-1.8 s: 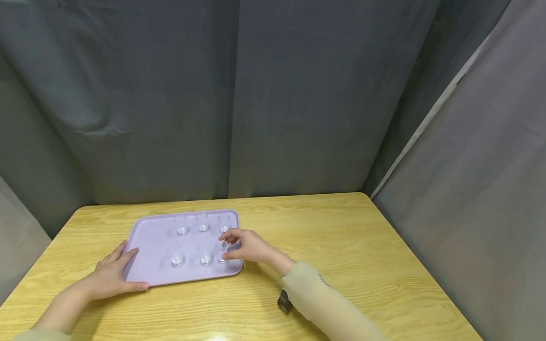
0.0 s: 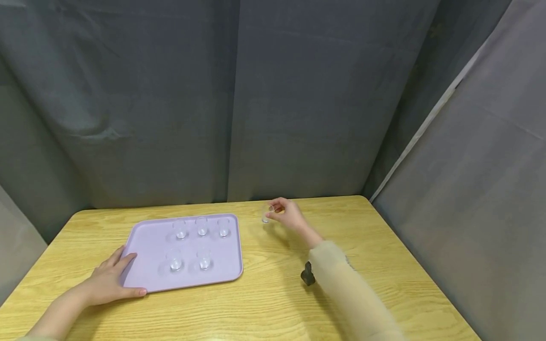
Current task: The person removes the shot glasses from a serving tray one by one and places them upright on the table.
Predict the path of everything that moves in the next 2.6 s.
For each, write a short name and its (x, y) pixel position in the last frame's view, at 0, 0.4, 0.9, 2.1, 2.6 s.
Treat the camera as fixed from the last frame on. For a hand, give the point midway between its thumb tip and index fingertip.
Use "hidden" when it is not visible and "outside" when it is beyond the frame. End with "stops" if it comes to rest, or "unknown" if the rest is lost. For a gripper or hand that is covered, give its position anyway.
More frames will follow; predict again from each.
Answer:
right hand: (276, 208) (277, 211) (276, 213) (261, 212) unknown

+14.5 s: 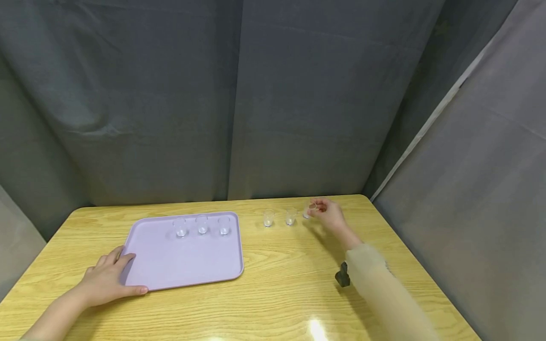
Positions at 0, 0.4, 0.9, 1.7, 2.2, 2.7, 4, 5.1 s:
clear shot glass: (224, 226) (224, 226) (224, 226) (224, 226) (224, 226) (224, 226) (225, 224) (235, 216)
right hand: (316, 205) (317, 209) (317, 208) (315, 196) (298, 196) (268, 205) (230, 221) (241, 213)

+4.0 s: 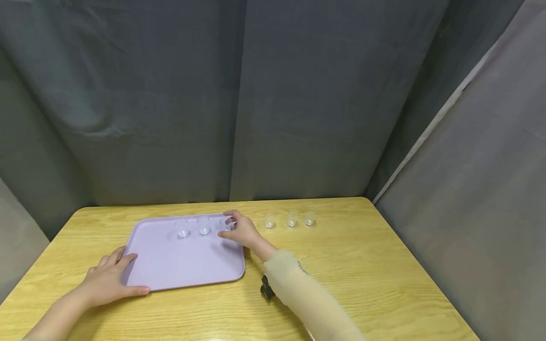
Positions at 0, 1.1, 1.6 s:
clear shot glass: (227, 225) (237, 218) hidden
right hand: (231, 222) (242, 214) unknown

